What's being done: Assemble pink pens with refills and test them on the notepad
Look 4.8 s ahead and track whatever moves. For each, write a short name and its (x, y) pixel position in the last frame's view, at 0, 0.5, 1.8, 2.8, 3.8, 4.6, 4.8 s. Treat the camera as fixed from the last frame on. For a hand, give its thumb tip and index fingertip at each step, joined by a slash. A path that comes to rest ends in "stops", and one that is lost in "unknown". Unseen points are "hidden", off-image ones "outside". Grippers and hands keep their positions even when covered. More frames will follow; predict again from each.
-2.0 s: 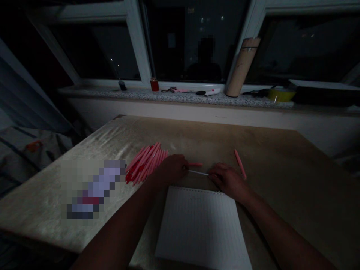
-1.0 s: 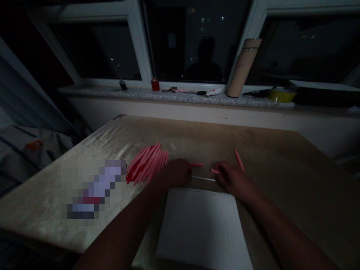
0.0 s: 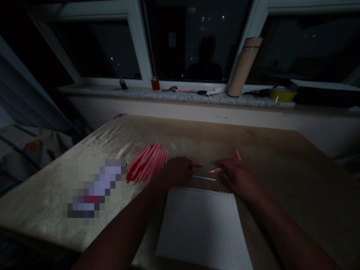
left hand: (193, 172)/(191, 172) (194, 171)/(192, 171) (201, 169)/(202, 168) (202, 171)/(202, 169) (204, 172)/(203, 171) (206, 172)/(207, 172) (209, 174)/(207, 172)
right hand: (224, 173)/(215, 166) (228, 172)/(219, 163) (219, 172)/(214, 165) (217, 172)/(212, 165) stops

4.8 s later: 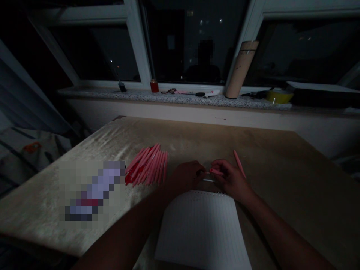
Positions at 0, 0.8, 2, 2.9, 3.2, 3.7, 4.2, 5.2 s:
left hand: (208, 175)/(206, 174) (207, 174)/(208, 173) (206, 174)/(208, 171) (210, 174)/(214, 169) (211, 176)/(215, 170) (207, 173)/(212, 169) (193, 177)/(193, 175) (191, 173)/(192, 174)

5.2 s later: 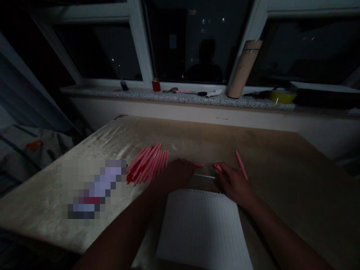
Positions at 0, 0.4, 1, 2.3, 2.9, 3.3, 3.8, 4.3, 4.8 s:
pink pen body with clip: (218, 167) (218, 168) (217, 169) (214, 173) (215, 174) stops
white pen refill: (204, 176) (202, 161) (203, 164) (205, 169) (205, 171) stops
left hand: (192, 173)/(193, 173) (189, 158)/(189, 161) (190, 159)/(190, 162) (195, 166)/(191, 164) (191, 169)/(190, 170) (193, 168)/(192, 169) (199, 167)/(196, 169) (200, 170)/(200, 171) (201, 173)/(203, 164)
right hand: (217, 170)/(212, 172) (216, 171)/(212, 172) (216, 172)/(213, 175) (213, 175)/(207, 173) (213, 175)/(208, 177) stops

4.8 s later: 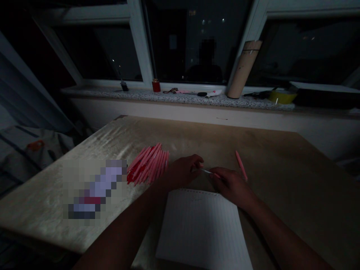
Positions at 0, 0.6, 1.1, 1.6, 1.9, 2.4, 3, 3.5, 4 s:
pink pen front barrel: (200, 165) (196, 166) (193, 161) (196, 163) (199, 166) (204, 167) (207, 164) stops
left hand: (201, 173)/(203, 164) (193, 166)/(191, 167) (187, 161)/(189, 160) (190, 162)/(191, 163) (194, 165)/(195, 164) (200, 167)/(200, 166) (202, 164)/(202, 160) stops
right hand: (213, 176)/(208, 177) (213, 174)/(208, 174) (215, 173)/(210, 174) (214, 173)/(209, 174) (213, 175)/(208, 174) (214, 176)/(216, 176) (215, 173)/(213, 172) (214, 174)/(216, 174) (214, 175)/(215, 171)

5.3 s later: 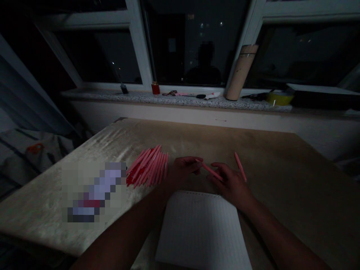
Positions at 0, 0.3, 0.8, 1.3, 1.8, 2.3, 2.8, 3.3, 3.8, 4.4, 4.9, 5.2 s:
pink pen body with clip: (215, 174) (215, 173) (213, 172) (215, 173) (214, 173) (212, 171) (211, 169) (219, 167) (226, 167) (224, 170) stops
pink pen front barrel: (205, 166) (204, 165) (204, 164) (204, 165) (203, 163) (204, 165) (204, 163) (206, 163) (212, 172) (210, 177) stops
left hand: (201, 164)/(202, 161) (201, 164)/(202, 161) (201, 163)/(202, 160) (200, 163)/(202, 160) (199, 162)/(200, 159) (200, 163)/(202, 160) (199, 163)/(200, 159) (199, 163)/(200, 159) (208, 180)/(207, 171) (207, 175)/(209, 180) stops
right hand: (212, 177)/(210, 168) (214, 175)/(212, 176) (214, 175)/(212, 177) (213, 175)/(213, 175) (213, 176)/(212, 174) (216, 172)/(214, 180) (215, 174)/(214, 179) (220, 167)/(221, 167) (245, 157)/(226, 164) (242, 157)/(228, 166) (245, 158)/(228, 167) (241, 159)/(231, 168)

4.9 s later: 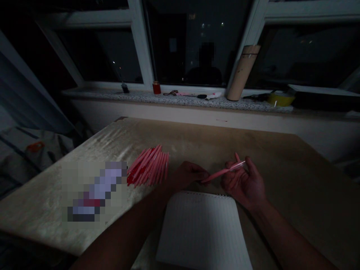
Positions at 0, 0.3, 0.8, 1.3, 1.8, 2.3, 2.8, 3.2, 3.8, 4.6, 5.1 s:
pink pen body with clip: (225, 171) (224, 171) (234, 178) (226, 192) (216, 200) (207, 201) (210, 197) (208, 198) (206, 200) (208, 197) (209, 196)
left hand: (208, 177)/(209, 181) (208, 175)/(209, 180) (209, 181)/(208, 182) (196, 191)/(200, 191) (193, 194)/(196, 194) (192, 192)/(194, 193) stops
right hand: (246, 158)/(229, 168) (243, 159)/(232, 169) (214, 183)/(222, 185) (203, 195)/(213, 199) (193, 199)/(200, 200) (187, 202)/(194, 204) (189, 196)/(197, 200) stops

